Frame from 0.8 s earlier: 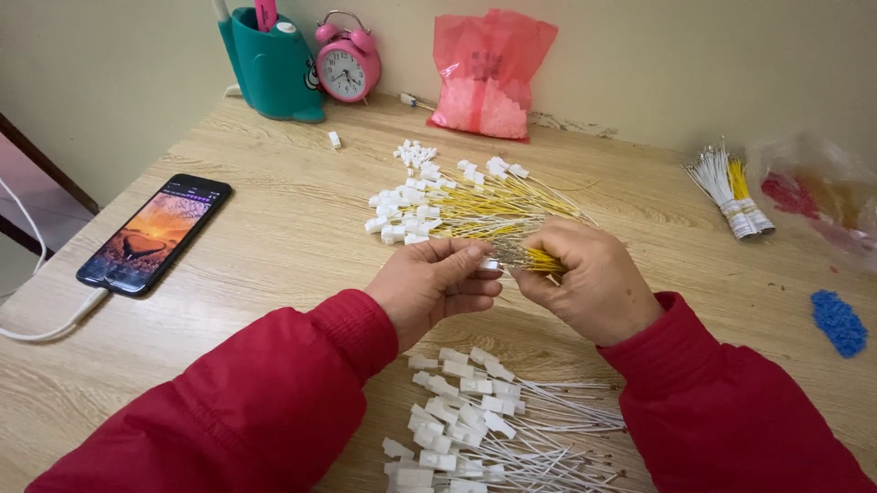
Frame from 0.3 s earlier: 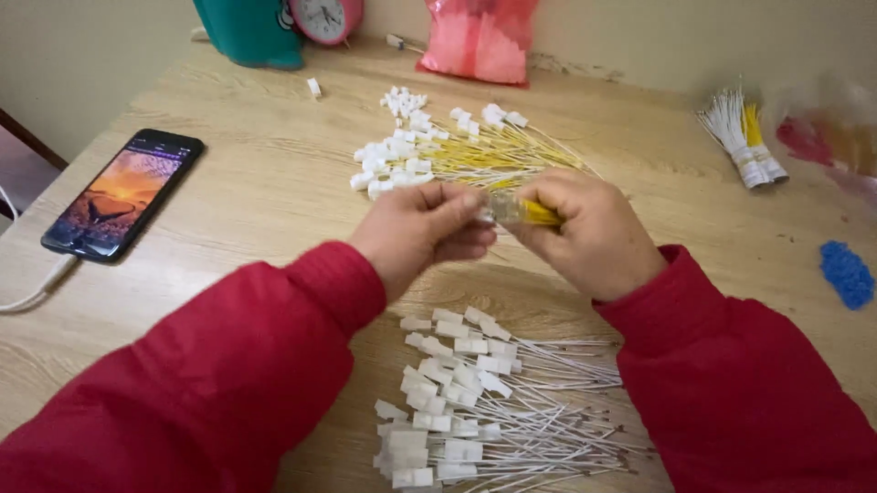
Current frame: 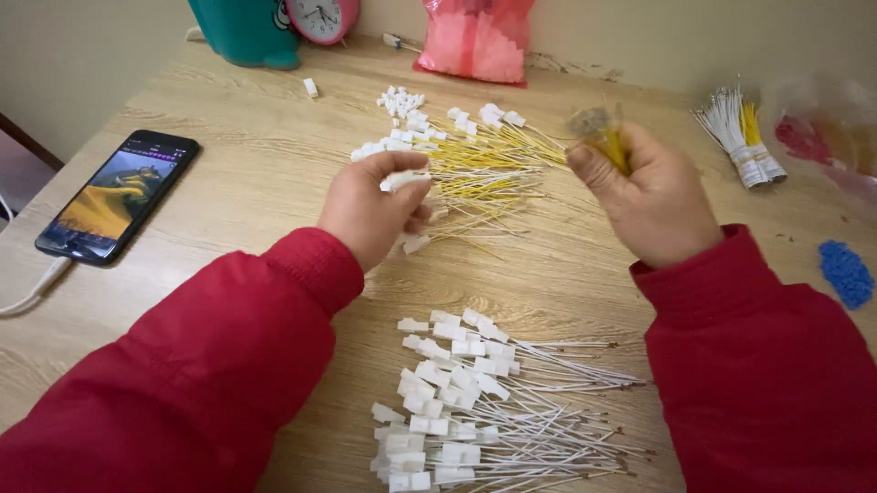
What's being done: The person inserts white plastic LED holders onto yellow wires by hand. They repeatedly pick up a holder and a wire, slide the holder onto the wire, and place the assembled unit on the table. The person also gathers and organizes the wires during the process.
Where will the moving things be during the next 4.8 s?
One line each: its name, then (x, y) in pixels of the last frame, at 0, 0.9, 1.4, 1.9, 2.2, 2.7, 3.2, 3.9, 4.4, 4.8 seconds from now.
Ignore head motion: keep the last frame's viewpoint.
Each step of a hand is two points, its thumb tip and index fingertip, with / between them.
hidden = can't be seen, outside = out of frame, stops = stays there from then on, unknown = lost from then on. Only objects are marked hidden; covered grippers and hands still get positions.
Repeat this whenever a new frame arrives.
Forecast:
bundle of yellow wires: (610, 144) (555, 182) (533, 201) (533, 201) (535, 194) (538, 194) stops
white plastic holder with wire: hidden (520, 291) (493, 228) (492, 224) (493, 228) (490, 227) (487, 230) (465, 210) (469, 213) (472, 214)
left hand: (430, 190)/(433, 164) (510, 288)/(516, 281) (487, 216)/(488, 204) (483, 208)/(487, 212) (486, 212)/(488, 215) (482, 209)/(485, 219) (478, 212)/(483, 214) (461, 184)/(461, 206) (456, 186)/(462, 203) (461, 188)/(468, 204)
right hand: (559, 157)/(559, 171) (524, 191)/(547, 220) (503, 211)/(519, 227) (505, 210)/(529, 235) (512, 192)/(526, 226) (508, 198)/(521, 219) (509, 218)/(521, 219) (511, 218)/(516, 220) stops

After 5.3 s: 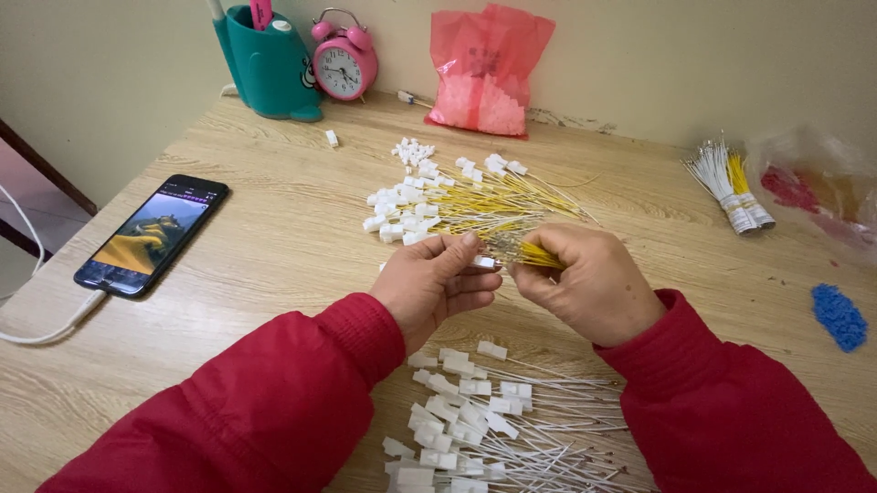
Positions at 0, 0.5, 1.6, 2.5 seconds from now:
bundle of yellow wires: (534, 253) (530, 252) (558, 220) (517, 267)
white plastic holder with wire: (484, 262) (487, 261) (497, 277) (497, 277)
white plastic holder with wire: (492, 351) (492, 351) (501, 342) (459, 291)
left hand: (474, 234)/(477, 252) (480, 235)/(481, 250) (499, 346)/(499, 331) (472, 290)/(468, 295)
right hand: (514, 272)/(516, 263) (512, 271)/(512, 258) (541, 216)/(547, 245) (500, 290)/(532, 287)

